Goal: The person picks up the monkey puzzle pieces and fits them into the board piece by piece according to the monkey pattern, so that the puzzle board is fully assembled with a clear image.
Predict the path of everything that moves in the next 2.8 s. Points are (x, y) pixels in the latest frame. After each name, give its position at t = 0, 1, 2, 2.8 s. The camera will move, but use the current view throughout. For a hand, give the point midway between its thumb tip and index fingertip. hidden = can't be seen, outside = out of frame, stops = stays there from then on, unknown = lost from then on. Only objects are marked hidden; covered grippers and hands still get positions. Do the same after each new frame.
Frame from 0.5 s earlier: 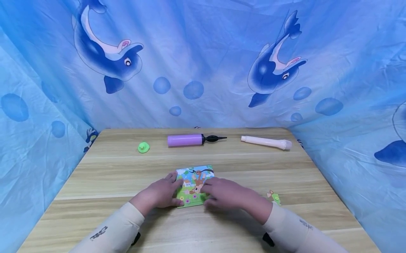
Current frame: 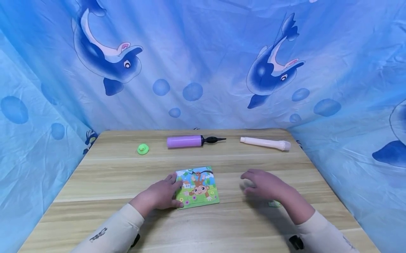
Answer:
small green monkey puzzle piece: (273, 201) hidden (211, 196) (210, 197)
right hand: (240, 186) (255, 199) (205, 192) (202, 199)

